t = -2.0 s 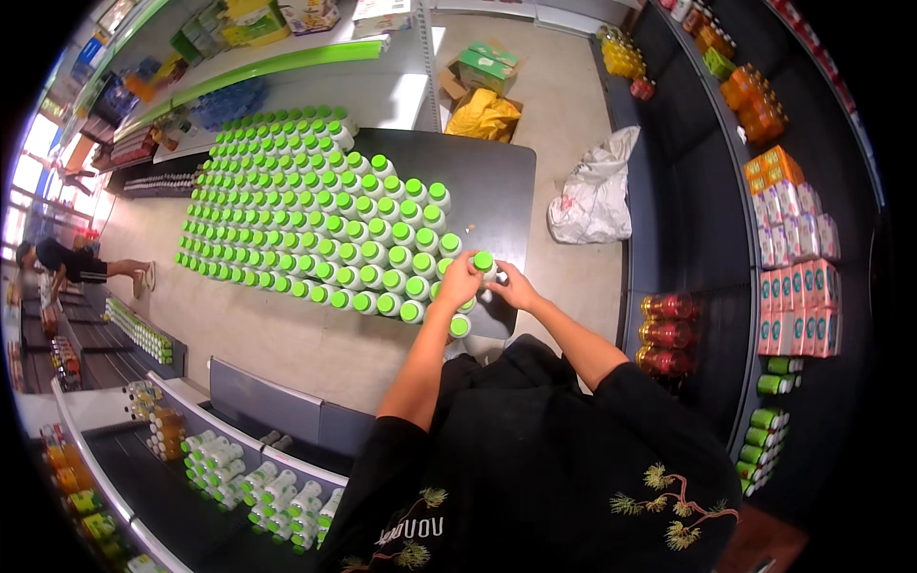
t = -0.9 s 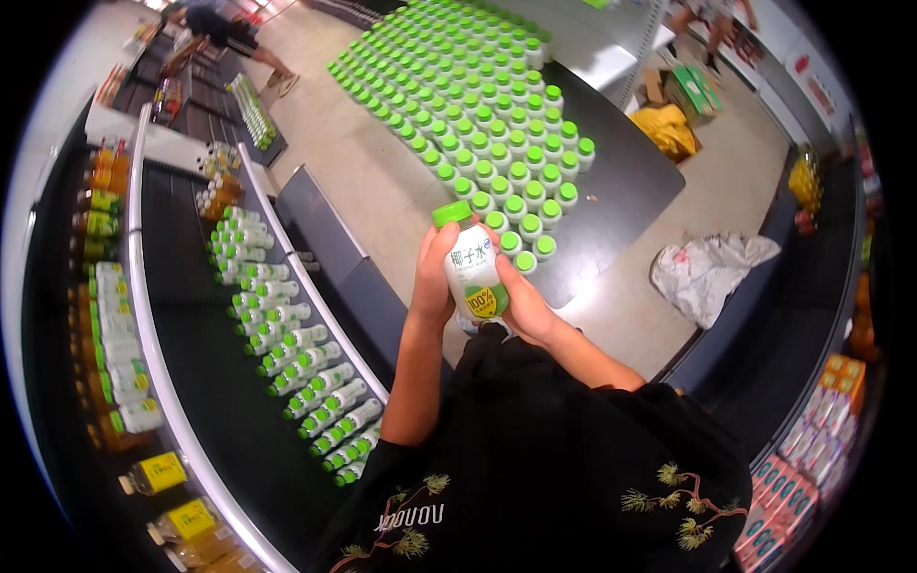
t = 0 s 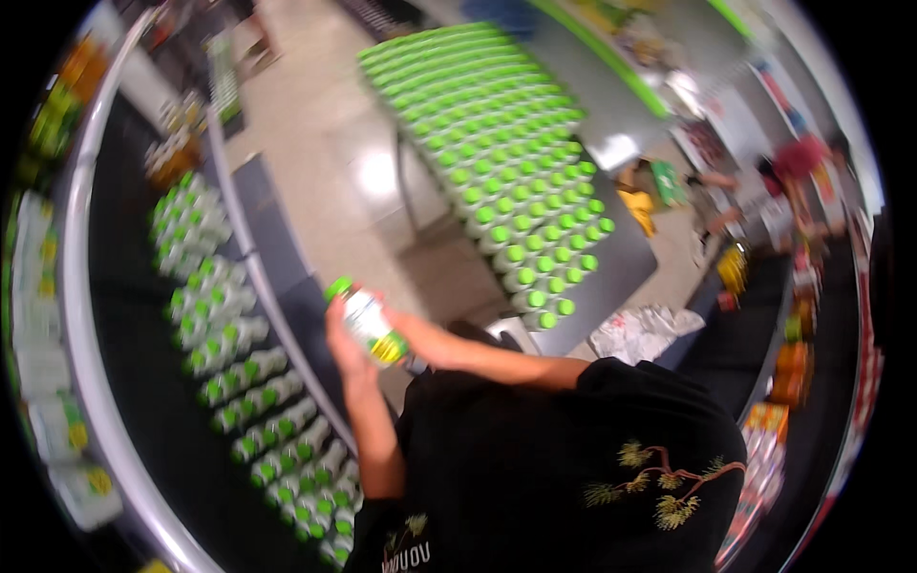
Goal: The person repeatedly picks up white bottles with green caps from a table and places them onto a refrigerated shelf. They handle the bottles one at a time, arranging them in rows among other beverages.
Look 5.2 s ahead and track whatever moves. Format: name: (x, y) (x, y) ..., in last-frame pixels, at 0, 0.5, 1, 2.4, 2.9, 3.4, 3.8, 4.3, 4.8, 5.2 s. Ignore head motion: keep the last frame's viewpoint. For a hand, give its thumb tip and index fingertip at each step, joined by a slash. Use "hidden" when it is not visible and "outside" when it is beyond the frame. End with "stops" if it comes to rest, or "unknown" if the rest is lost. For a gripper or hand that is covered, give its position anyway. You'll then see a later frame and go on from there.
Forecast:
white bottle with green cap: (368, 324) (280, 264) (66, 147) (35, 202) stops
white bottle with green cap: (543, 321) (543, 321) (543, 321) (543, 321) (543, 321) (543, 321) (542, 325) (565, 334) (582, 319) (569, 302)
left hand: (333, 298)/(357, 284) (254, 235)/(256, 231) (55, 133)/(39, 141) unknown
right hand: (391, 306)/(374, 328) (290, 269)/(277, 252) (75, 182)/(67, 135) (57, 199)/(51, 168) (387, 271)/(381, 264) (514, 328)/(512, 323) (537, 340)/(540, 332) (523, 336)/(540, 329) (548, 327)/(566, 320) (540, 318)/(557, 306)

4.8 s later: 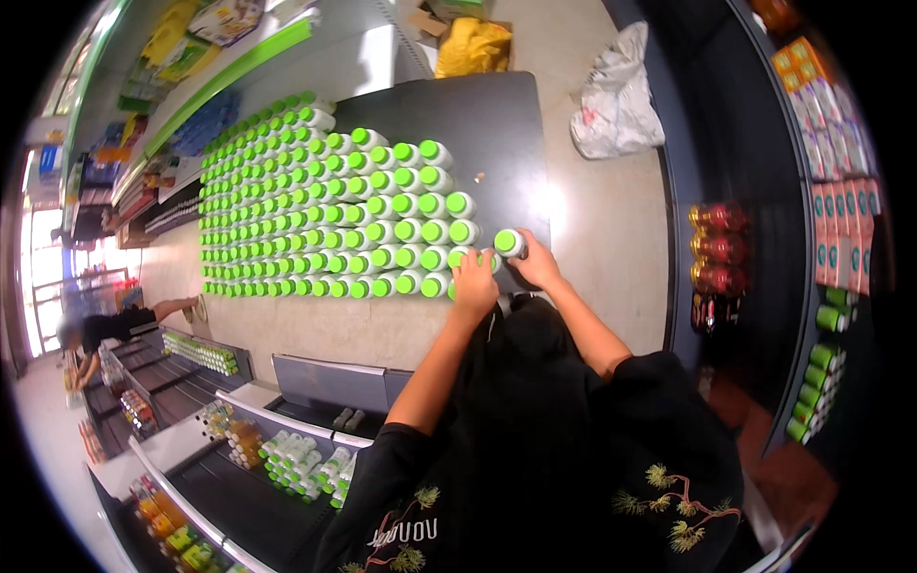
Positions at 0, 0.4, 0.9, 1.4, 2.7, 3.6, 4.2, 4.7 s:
white bottle with green cap: (512, 245) (491, 236) stops
white bottle with green cap: (489, 262) (488, 261) (512, 264) (512, 293) (310, 437) (215, 535) (226, 565) (223, 566)
left hand: (489, 280)/(491, 252) (493, 275)/(493, 251) (513, 276)/(510, 254) (531, 265)/(519, 261) (302, 447)/(301, 434) (240, 543)/(227, 548) (239, 551)/(226, 557) (235, 550)/(228, 550)
right hand: (510, 263)/(517, 235) (505, 250)/(505, 221) (507, 281)/(508, 248) (529, 309)/(517, 286) (311, 402)/(330, 415) (235, 538)/(224, 533) (239, 558)/(225, 551) (223, 509)/(216, 505)

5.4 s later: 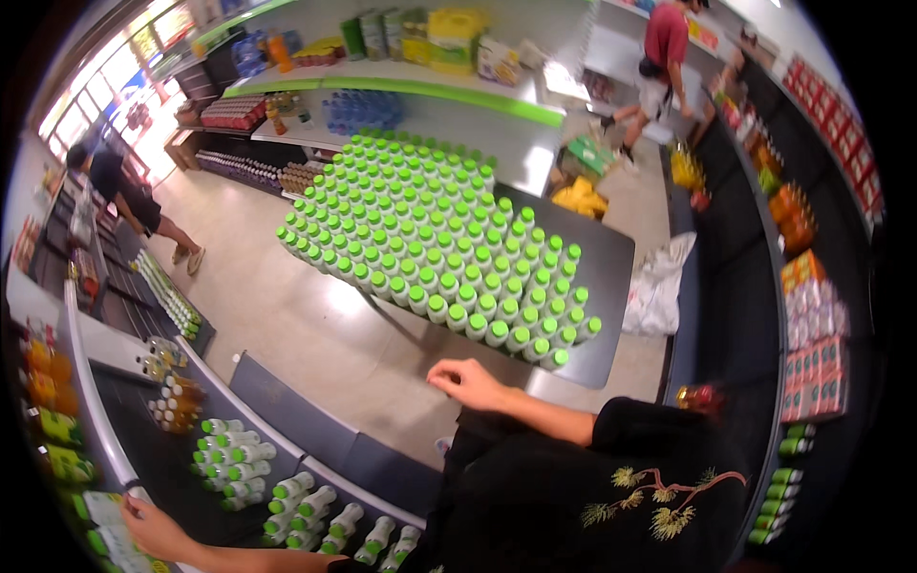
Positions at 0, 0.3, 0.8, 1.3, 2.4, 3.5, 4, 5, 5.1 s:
white bottle with green cap: (555, 360) (555, 360) (551, 360) (545, 369) (618, 389) (617, 332) (624, 342) (638, 394) (633, 399)
left hand: (126, 473)/(112, 470) (267, 363)/(246, 349) (543, 366)/(542, 347) (543, 373)/(545, 360) (628, 400)/(628, 382) (629, 314)/(626, 313) (643, 337)/(631, 326) (654, 403)/(648, 383) (650, 410)/(641, 390)
right hand: (432, 385)/(430, 383) (504, 364)/(496, 358) (590, 347)/(589, 344) (556, 388)/(557, 383) (592, 402)/(602, 382) (628, 344)/(608, 353) (625, 345)/(605, 354) (622, 390)/(613, 397) (618, 396)/(609, 404)

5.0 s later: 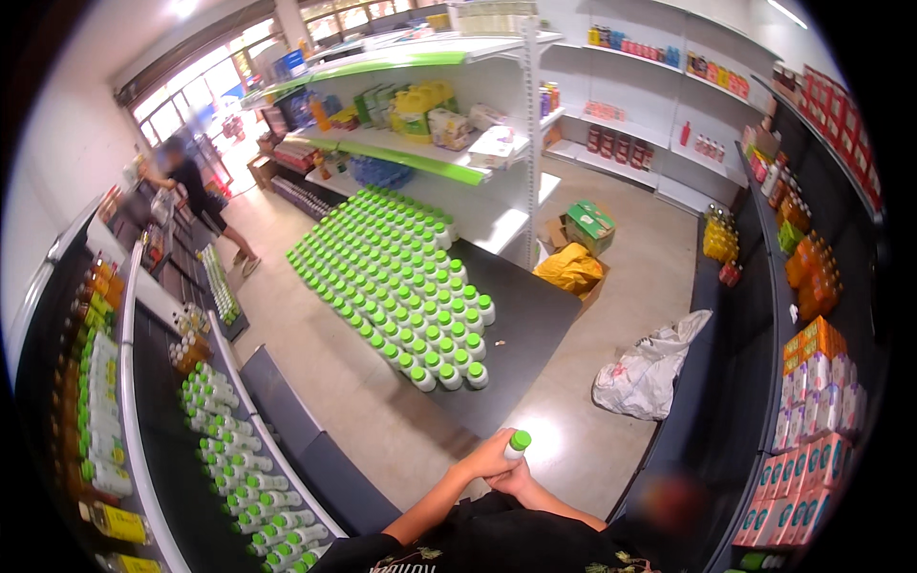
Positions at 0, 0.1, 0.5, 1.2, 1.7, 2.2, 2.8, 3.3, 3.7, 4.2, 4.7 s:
white bottle with green cap: (514, 448) (507, 452) (478, 484) (425, 468) (425, 428) (419, 425) (355, 410) (353, 412) (345, 411) (352, 405) (358, 406)
left hand: (520, 461)/(521, 439) (511, 466)/(509, 442) (486, 495)/(475, 472) (435, 469)/(418, 454) (429, 419)/(427, 420) (419, 415)/(420, 415) (355, 402)/(357, 400) (355, 413)/(350, 404) (345, 411)/(343, 399) (349, 409)/(346, 393) (353, 409)/(352, 397)
right hand: (509, 443)/(495, 445) (501, 447)/(487, 451) (477, 471)/(465, 480) (425, 464)/(417, 477) (437, 422)/(420, 439) (422, 442)/(423, 443) (354, 429)/(364, 428) (352, 438)/(360, 430) (350, 431)/(351, 424) (357, 425)/(357, 417) (362, 427)/(363, 419)

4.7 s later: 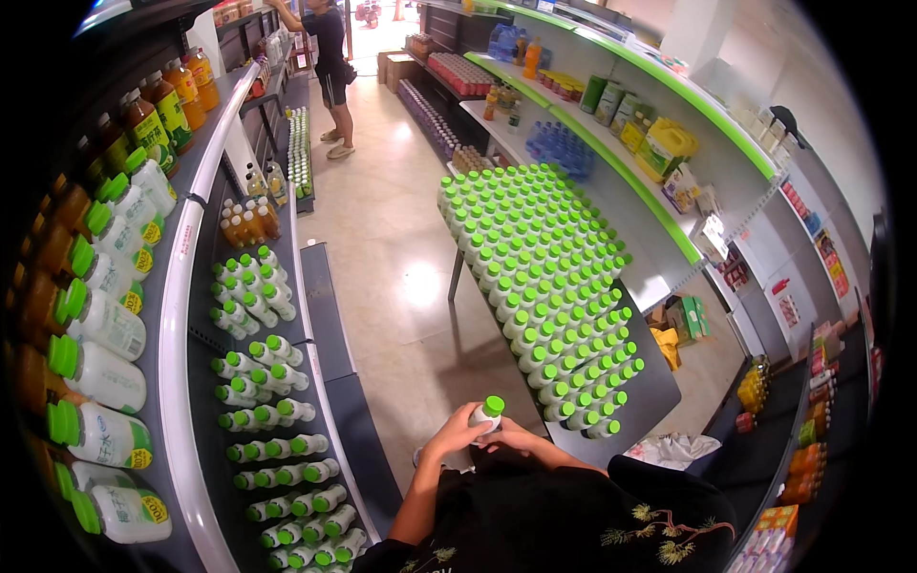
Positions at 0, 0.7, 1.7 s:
white bottle with green cap: (486, 417) (452, 413) (135, 562)
left hand: (489, 424)/(483, 404) (454, 424)/(437, 407) (263, 571)/outside
right hand: (480, 441)/(475, 427) (451, 431)/(449, 426) outside/(107, 541)

